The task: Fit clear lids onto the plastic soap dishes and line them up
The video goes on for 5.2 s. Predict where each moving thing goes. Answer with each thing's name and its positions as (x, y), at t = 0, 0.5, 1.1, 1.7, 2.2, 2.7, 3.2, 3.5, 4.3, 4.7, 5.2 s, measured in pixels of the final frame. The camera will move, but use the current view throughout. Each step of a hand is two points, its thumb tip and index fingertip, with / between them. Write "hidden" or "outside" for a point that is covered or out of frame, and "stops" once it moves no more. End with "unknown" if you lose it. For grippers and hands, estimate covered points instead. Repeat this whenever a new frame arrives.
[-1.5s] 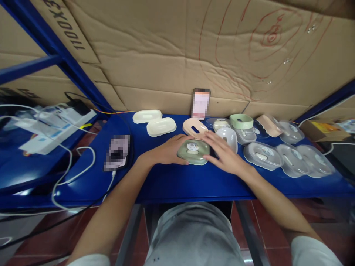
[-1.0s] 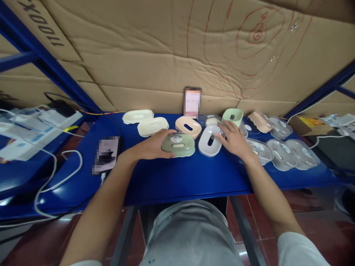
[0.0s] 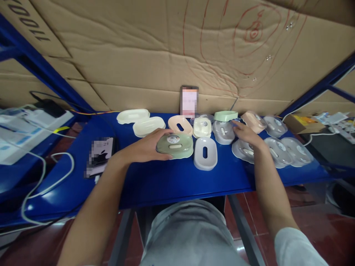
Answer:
green soap dish with clear lid: (175, 146) (185, 141) (259, 109) (258, 120) stops
gray slotted soap dish: (205, 153) (205, 153) (205, 153) (205, 153) (200, 163) (188, 162) (187, 156) (181, 152) (179, 142) (167, 151) (162, 152)
gray soap dish: (224, 132) (224, 132) (224, 132) (224, 132) (224, 132) (212, 139) (213, 137) (213, 137) (228, 165) (213, 146) (199, 163)
cream soap dish base: hidden hidden hidden hidden hidden hidden hidden hidden (204, 150) (204, 150) (199, 165)
clear lid with sticker: (224, 129) (224, 129) (224, 129) (224, 129) (224, 129) (212, 134) (215, 132) (217, 132) stops
pink soap dish with clear lid: (254, 121) (254, 121) (254, 121) (254, 121) (242, 121) (247, 123) stops
left hand: (173, 158)/(176, 133) (183, 156)/(183, 128) (191, 149)/(191, 125) (190, 151)/(194, 146) (193, 159)/(197, 149) (186, 170)/(187, 155) (180, 165)/(179, 159) (176, 164)/(174, 158) (174, 148)/(173, 144) (163, 166)/(164, 160) (181, 180)/(191, 166)
right hand: (232, 128)/(229, 122) (216, 137)/(212, 120) (255, 112)/(267, 104) (242, 124)/(247, 114) (230, 124)/(230, 123) (211, 135)/(207, 130) (202, 147)/(205, 135) (203, 147)/(204, 135) (226, 178)/(223, 166) (201, 156)/(206, 146) (207, 181)/(197, 169)

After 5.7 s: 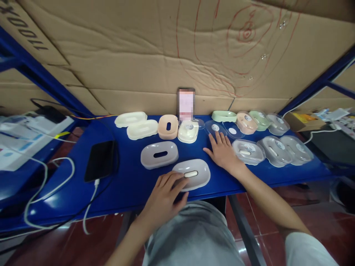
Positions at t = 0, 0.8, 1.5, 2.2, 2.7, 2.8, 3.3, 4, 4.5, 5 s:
clear lid with sticker: (216, 130) (188, 177) (188, 177) (192, 176) (189, 171) stops
clear lid with sticker: (233, 131) (233, 131) (233, 131) (216, 133) stops
green slotted soap dish: (224, 116) (224, 116) (224, 116) (224, 116) (215, 116) (214, 113) (184, 128) (143, 133) (143, 133) (150, 133)
cream soap dish base: (143, 129) (143, 129) (143, 129) (143, 129) (143, 129) (143, 129) (145, 128) (144, 137) (144, 137) (151, 137)
left hand: (185, 191)/(191, 180) (183, 194)/(181, 165) (184, 194)/(184, 168) (183, 192)/(184, 168) (181, 187)/(176, 165) (169, 177)/(164, 158) (145, 139)/(146, 131) (141, 145)/(140, 127) (144, 144)/(145, 132) (150, 146)/(145, 136)
right hand: (206, 149)/(211, 136) (196, 195)/(184, 186) (197, 199)/(183, 185) (214, 137)/(214, 136) (219, 121)/(221, 121) (217, 120)/(218, 119) (189, 138)/(188, 133) (149, 138)/(149, 139) (153, 140)/(148, 140) (213, 146)/(217, 141)

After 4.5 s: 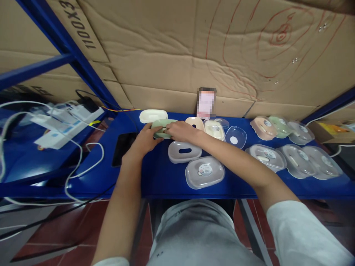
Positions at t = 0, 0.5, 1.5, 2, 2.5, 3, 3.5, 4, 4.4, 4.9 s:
clear lid with sticker: (236, 138) (234, 137) (205, 128) (206, 133) (210, 134) (207, 131) (205, 135) (203, 136) (202, 136) (199, 130)
green slotted soap dish: (164, 129) (170, 129) (203, 132) (204, 133) (209, 136) (209, 135) (207, 139) (206, 140) (203, 140) (199, 137)
left hand: (162, 139)/(163, 127) (167, 141)/(163, 131) (197, 146)/(189, 117) (197, 145)/(193, 122) (203, 147)/(202, 126) (202, 148)/(199, 127) (200, 151)/(196, 127) (200, 153)/(198, 128) (200, 148)/(195, 124) (193, 134)/(187, 117)
right hand: (172, 136)/(167, 135) (229, 148)/(233, 144) (222, 123)/(217, 120) (221, 123)/(219, 124) (227, 122)/(223, 122) (217, 126)/(213, 125) (214, 134)/(205, 128) (205, 150)/(201, 130) (209, 142)/(203, 127) (200, 154)/(205, 125)

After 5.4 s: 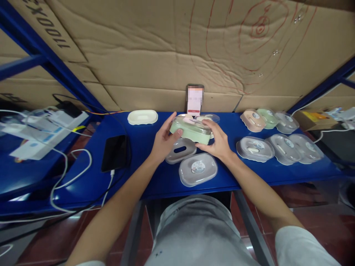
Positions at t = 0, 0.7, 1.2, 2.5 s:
clear lid with sticker: (192, 125) (195, 126) (194, 126) (189, 131)
left hand: (183, 130)/(178, 113) (183, 133)/(180, 116) (181, 131)/(175, 114) (180, 137)/(179, 120)
right hand: (194, 147)/(201, 121) (198, 149)/(205, 121) (202, 140)/(203, 123) (199, 147)/(195, 127)

